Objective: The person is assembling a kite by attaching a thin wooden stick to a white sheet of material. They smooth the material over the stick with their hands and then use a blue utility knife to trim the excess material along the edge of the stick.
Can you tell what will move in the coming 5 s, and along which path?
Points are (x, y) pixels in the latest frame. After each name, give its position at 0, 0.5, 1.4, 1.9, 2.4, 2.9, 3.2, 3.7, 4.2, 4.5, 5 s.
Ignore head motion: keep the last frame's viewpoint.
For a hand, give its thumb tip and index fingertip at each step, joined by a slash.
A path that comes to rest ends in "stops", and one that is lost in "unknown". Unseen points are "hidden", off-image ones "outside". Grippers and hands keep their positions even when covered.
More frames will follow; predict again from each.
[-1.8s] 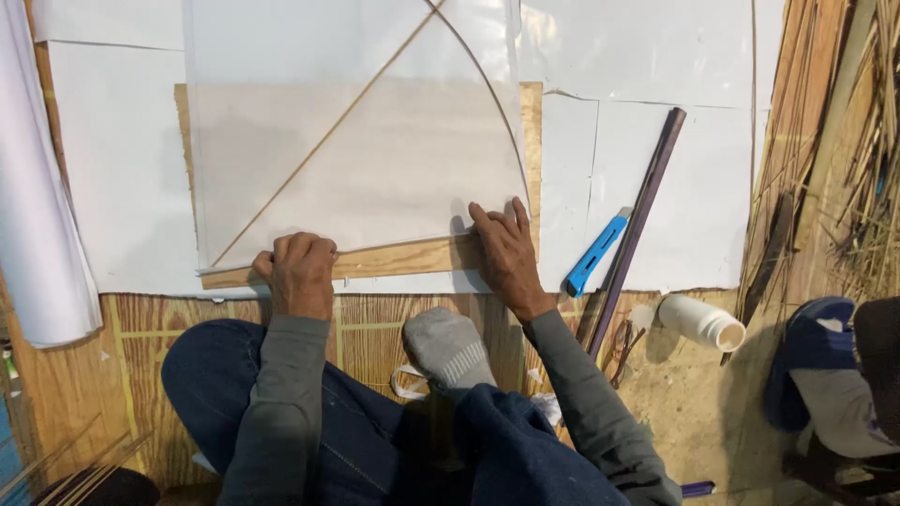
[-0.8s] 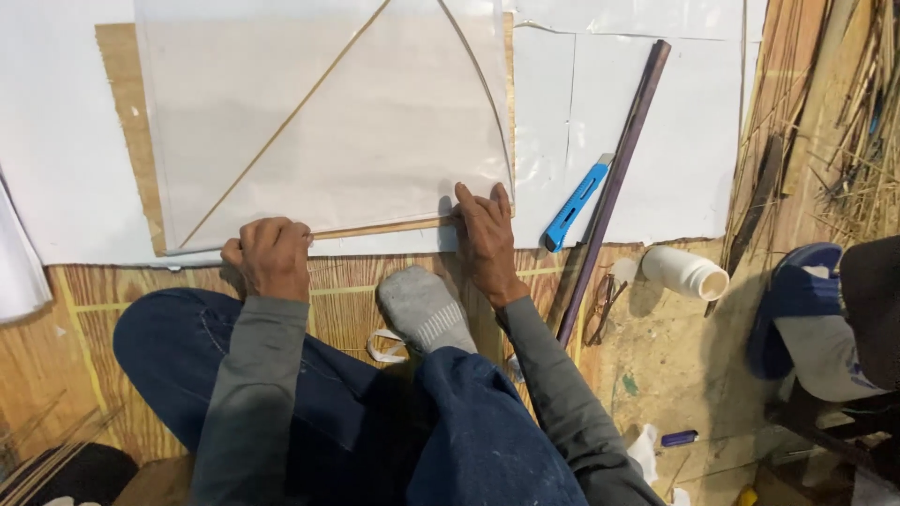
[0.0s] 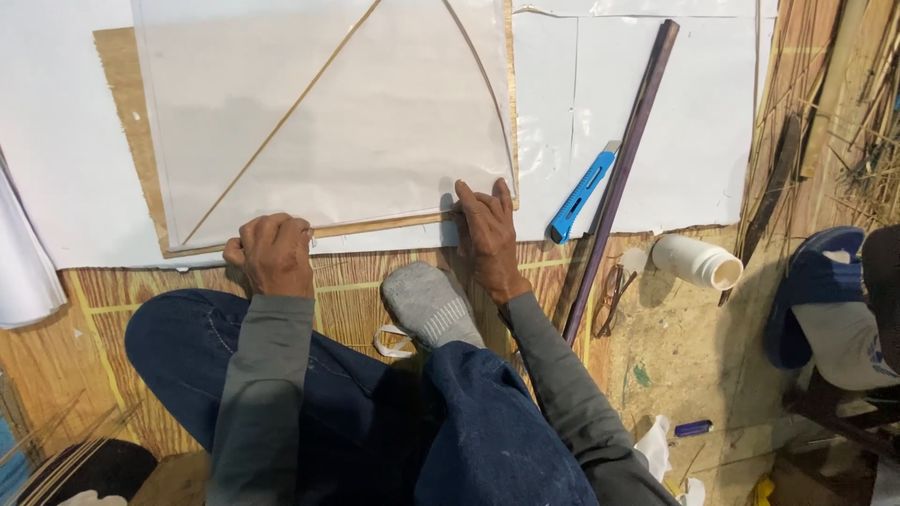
left hand: (317, 220)/(285, 223) (355, 238)/(348, 220) (408, 253)/(417, 223) (414, 226)/(423, 221) (412, 227)/(422, 223) (410, 227)/(421, 220) (427, 236)/(463, 209) (438, 235)/(475, 209) (440, 237)/(475, 209) (434, 235)/(453, 213) (420, 222)/(438, 211)
right hand: (464, 210)/(460, 181) (464, 215)/(459, 186) (678, 269)/(707, 275) (693, 273)/(697, 282) (690, 266)/(697, 267) (681, 258)/(776, 259) (681, 261)/(772, 252) (588, 246)/(596, 227) (508, 233)/(509, 208) (504, 235)/(505, 208) (446, 254)/(444, 219)

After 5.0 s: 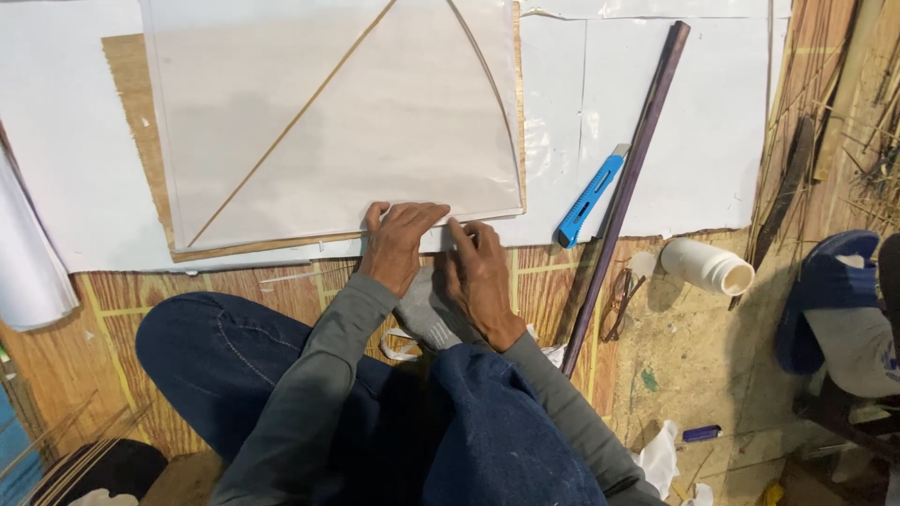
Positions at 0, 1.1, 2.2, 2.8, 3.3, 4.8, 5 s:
right hand: (453, 257)/(450, 222) (421, 259)/(423, 223) (515, 236)/(525, 213) (462, 253)/(463, 219) (430, 263)/(431, 230) (517, 244)/(522, 212) (496, 244)/(506, 210)

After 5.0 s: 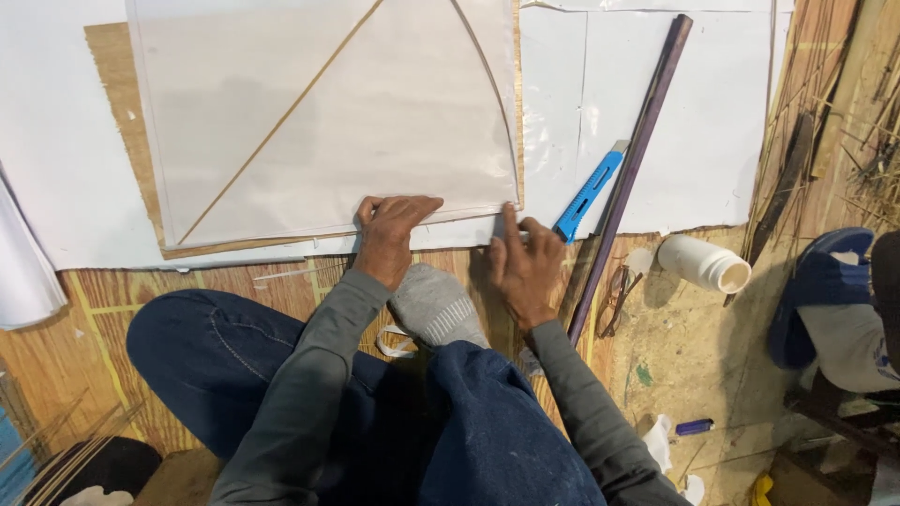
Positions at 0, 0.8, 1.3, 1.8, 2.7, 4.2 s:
left hand: (410, 217)/(439, 201) (411, 219)/(437, 206) (330, 223)/(328, 194) (332, 236)/(327, 197) (329, 221)/(322, 194) (334, 227)/(321, 206)
right hand: (494, 241)/(504, 207) (534, 245)/(542, 211) (693, 277)/(765, 279) (686, 268)/(761, 253) (365, 254)/(344, 233) (387, 257)/(375, 228)

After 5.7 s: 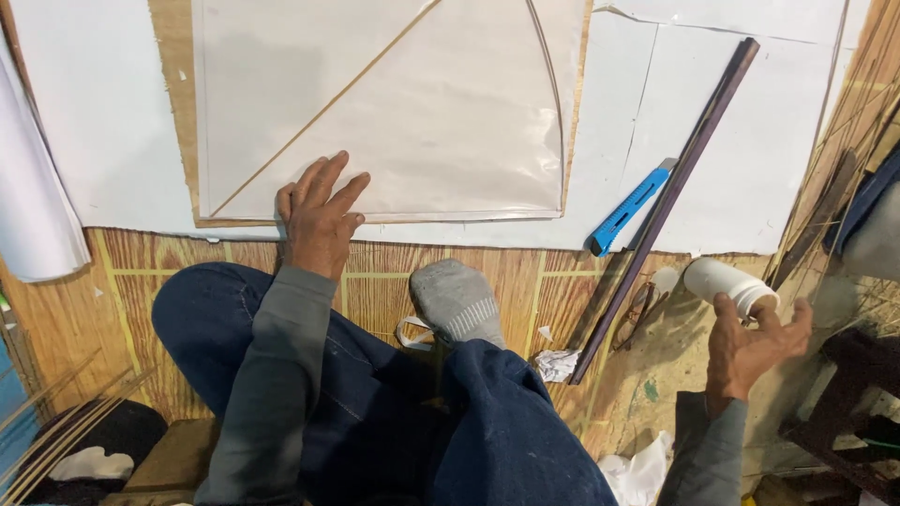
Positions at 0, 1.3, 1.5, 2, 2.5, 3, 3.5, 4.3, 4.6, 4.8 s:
left hand: (358, 217)/(365, 180) (370, 209)/(366, 183) (368, 208)/(365, 184) (370, 204)/(365, 181) (371, 203)/(363, 182) (373, 207)/(364, 187) (370, 214)/(364, 193) (371, 211)/(366, 190) stops
right hand: (725, 296)/(801, 297) (457, 256)/(461, 216) (439, 260)/(437, 222) (415, 255)/(413, 215) (381, 258)/(369, 219) (506, 247)/(515, 214) (449, 253)/(455, 218) (400, 256)/(400, 220) (385, 256)/(384, 219) (383, 255)/(377, 215)

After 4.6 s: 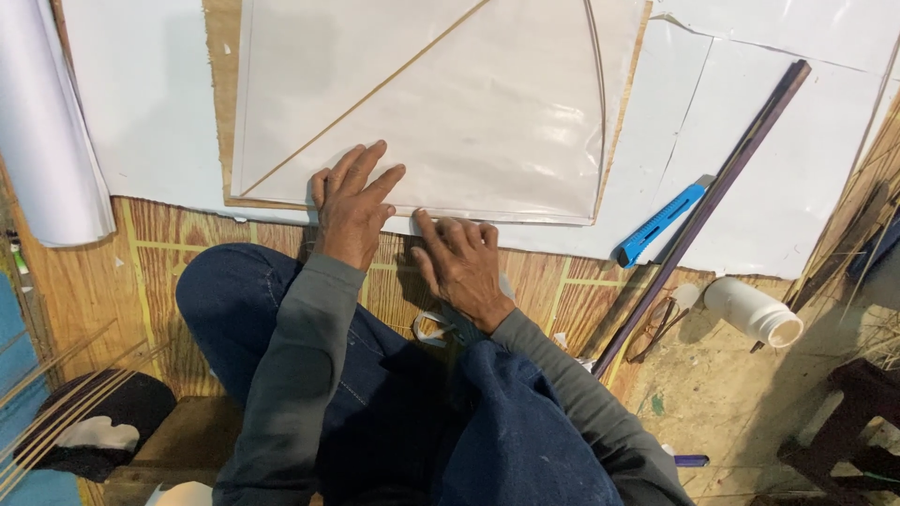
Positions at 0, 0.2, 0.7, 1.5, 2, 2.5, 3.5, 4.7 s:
left hand: (404, 201)/(400, 179) (404, 198)/(398, 179) (403, 205)/(398, 181) (398, 206)/(400, 175) (396, 205)/(397, 176) (388, 208)/(398, 170) (305, 208)/(296, 141) (301, 210)/(294, 148)
right hand: (415, 250)/(417, 213) (412, 249)/(411, 209) (563, 255)/(574, 217) (448, 258)/(450, 220) (464, 248)/(467, 209) (739, 287)/(776, 297) (739, 313)/(819, 318) (345, 202)/(317, 208)

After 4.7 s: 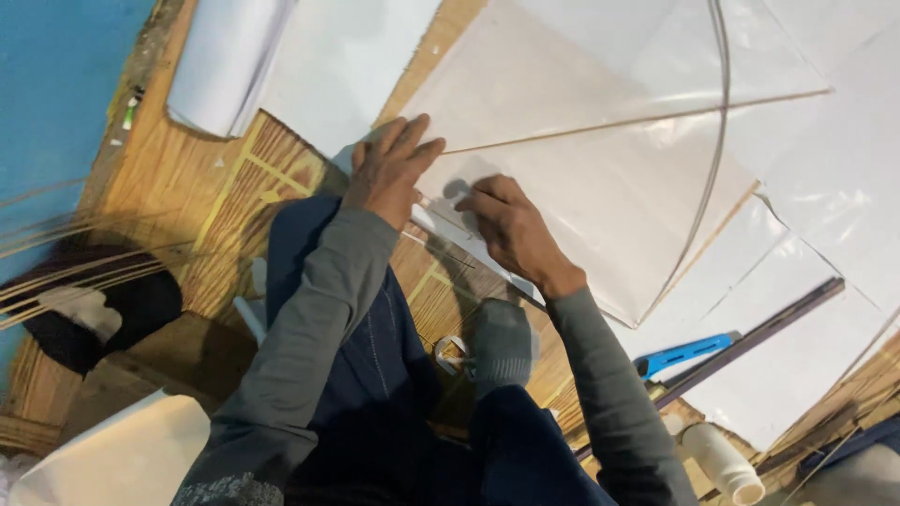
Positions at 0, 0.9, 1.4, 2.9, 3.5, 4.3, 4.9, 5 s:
right hand: (477, 212)/(454, 207) (492, 234)/(486, 237) (492, 232)/(475, 232) (525, 260)/(506, 248) (542, 261)/(526, 255) (503, 245)/(487, 230) (549, 280)/(532, 266) (552, 280)/(538, 265)

